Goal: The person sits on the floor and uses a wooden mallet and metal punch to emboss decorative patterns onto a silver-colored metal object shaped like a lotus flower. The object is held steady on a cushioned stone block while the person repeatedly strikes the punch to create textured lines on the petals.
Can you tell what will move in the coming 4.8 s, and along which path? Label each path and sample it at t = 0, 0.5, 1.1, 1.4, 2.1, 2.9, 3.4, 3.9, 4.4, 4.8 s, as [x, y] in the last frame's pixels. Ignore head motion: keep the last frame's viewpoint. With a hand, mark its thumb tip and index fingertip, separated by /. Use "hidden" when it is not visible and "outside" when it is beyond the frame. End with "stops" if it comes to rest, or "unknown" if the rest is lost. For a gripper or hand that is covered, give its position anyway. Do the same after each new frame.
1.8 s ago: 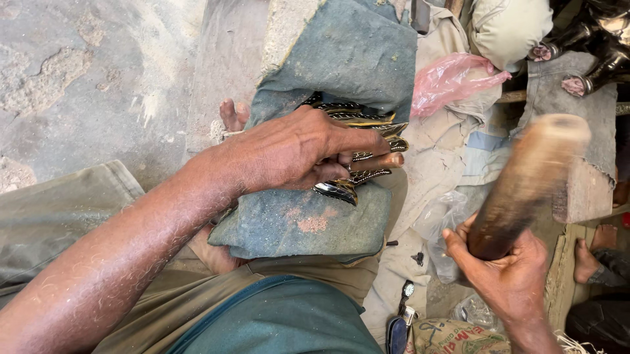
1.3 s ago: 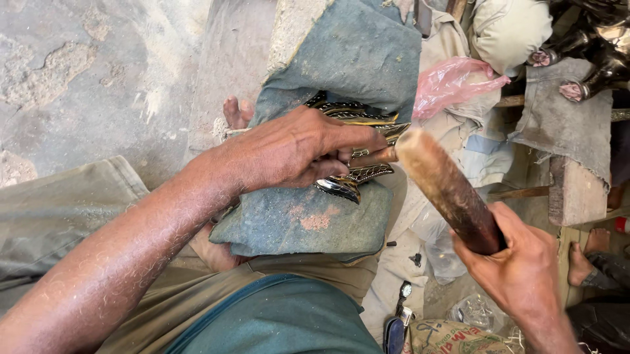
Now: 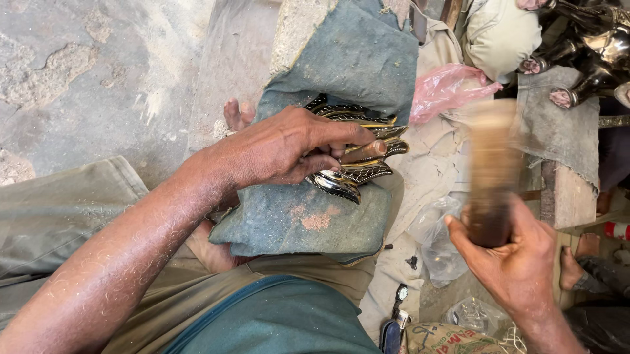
wooden stick mallet: [490, 182] [446, 190] [454, 180] [455, 173] [490, 157] [575, 227] [519, 280] [539, 164] [553, 130] [566, 113]
small metal punch: [359, 153] [357, 152] [355, 146] [346, 147] [341, 144] [314, 107] [393, 99] [450, 92] [436, 88] [443, 98]
left hand: [340, 169]/[379, 137] [336, 168]/[374, 141] [329, 164]/[365, 133] [327, 165]/[362, 133] [323, 162]/[349, 135] [316, 137]/[325, 101] [389, 133]/[394, 109] [431, 115]/[455, 81] [424, 116]/[436, 85] [421, 121]/[446, 89]
right hand: [459, 226]/[475, 211] [459, 223]/[475, 204] [454, 216]/[470, 201] [449, 209]/[465, 198] [463, 209]/[481, 197] [448, 230]/[479, 220] [399, 229]/[422, 228] [466, 199]/[486, 181] [496, 173]/[515, 158] [533, 148]/[546, 130]

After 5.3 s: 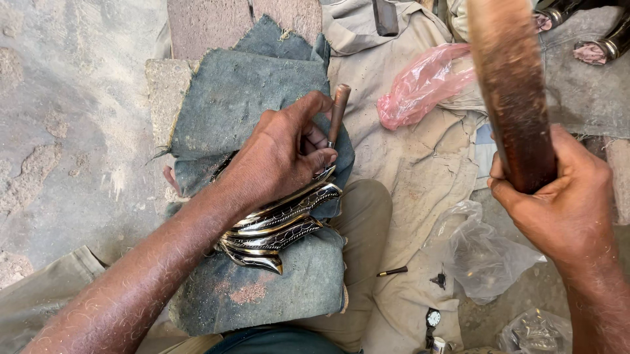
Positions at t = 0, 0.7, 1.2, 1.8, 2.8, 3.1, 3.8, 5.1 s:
wooden stick mallet: [514, 103] [499, 121] [494, 127] [504, 123] [428, 166] [413, 163] [359, 215] [353, 196]
small metal punch: [336, 118] [348, 134] [343, 126] [343, 134] [343, 142] [340, 144] hidden [304, 277]
left hand: [330, 156]/[336, 122] [329, 162]/[348, 122] [327, 160]/[341, 116] [324, 164]/[342, 129] [323, 170]/[335, 140] [319, 170]/[335, 140] [343, 315]/[341, 283] [252, 312]/[285, 268]
right hand: [490, 177]/[503, 156] [493, 191]/[500, 169] [473, 191]/[484, 169] [468, 188]/[482, 159] [468, 209]/[464, 179] [456, 207]/[456, 184] [339, 231]/[344, 222] [337, 215]/[344, 209]

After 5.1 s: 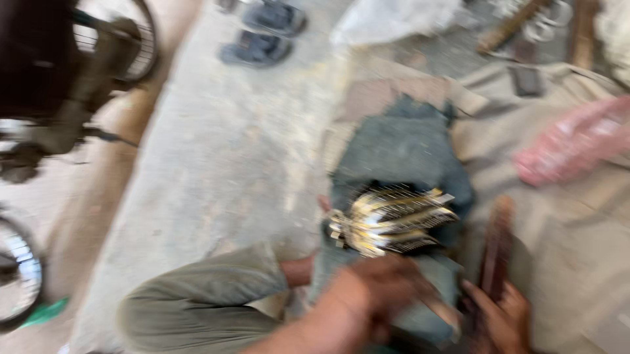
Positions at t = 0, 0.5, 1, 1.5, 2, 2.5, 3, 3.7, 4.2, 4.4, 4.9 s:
wooden stick mallet: [492, 270] [494, 285] [491, 291] [504, 289] [592, 320] [605, 263] [575, 266] [552, 257] [597, 229] [571, 236] outside
small metal punch: [438, 307] [403, 202] [436, 210] [415, 233] [435, 239] [442, 244] [441, 247] [434, 239] [433, 236] [430, 232] [425, 235]
left hand: [388, 322]/[422, 292] [407, 237]/[407, 215] [423, 237]/[426, 222] [404, 261]/[411, 241] [416, 268]/[435, 239] [418, 270]/[442, 235] [416, 271]/[445, 238] [412, 263]/[426, 238] [413, 261]/[427, 235] [411, 257]/[425, 228] [406, 259]/[411, 235]
right hand: [470, 287]/[479, 283] [468, 297]/[476, 290] [466, 304]/[475, 295] [477, 304]/[486, 293] [507, 347]/[534, 309] [542, 315]/[556, 289] [557, 317]/[558, 288] [590, 301]/[585, 268] [610, 297]/[606, 264] outside/[617, 265] [602, 272]/[601, 238]

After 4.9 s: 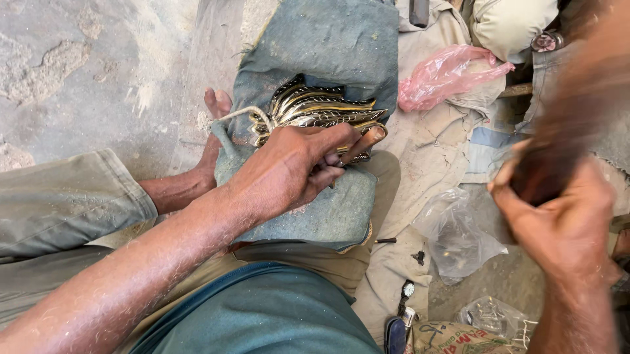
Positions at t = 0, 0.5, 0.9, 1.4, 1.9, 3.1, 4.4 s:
wooden stick mallet: [571, 123] [522, 146] [542, 179] [503, 228] [442, 248] [446, 231] [488, 220]
small metal punch: [360, 147] [357, 161] [331, 108] [378, 179] [378, 198] [372, 183] [369, 178]
left hand: [334, 172]/[347, 146] [336, 182]/[354, 155] [325, 153]/[330, 110] [361, 193]/[395, 170] [360, 201]/[393, 190] [350, 194]/[387, 171] [345, 191]/[384, 169]
right hand: [489, 177]/[501, 150] [499, 199]/[519, 167] [456, 220]/[474, 199] [440, 275]/[472, 236] [431, 277]/[471, 238] [437, 266]/[458, 246] [445, 250]/[464, 240]

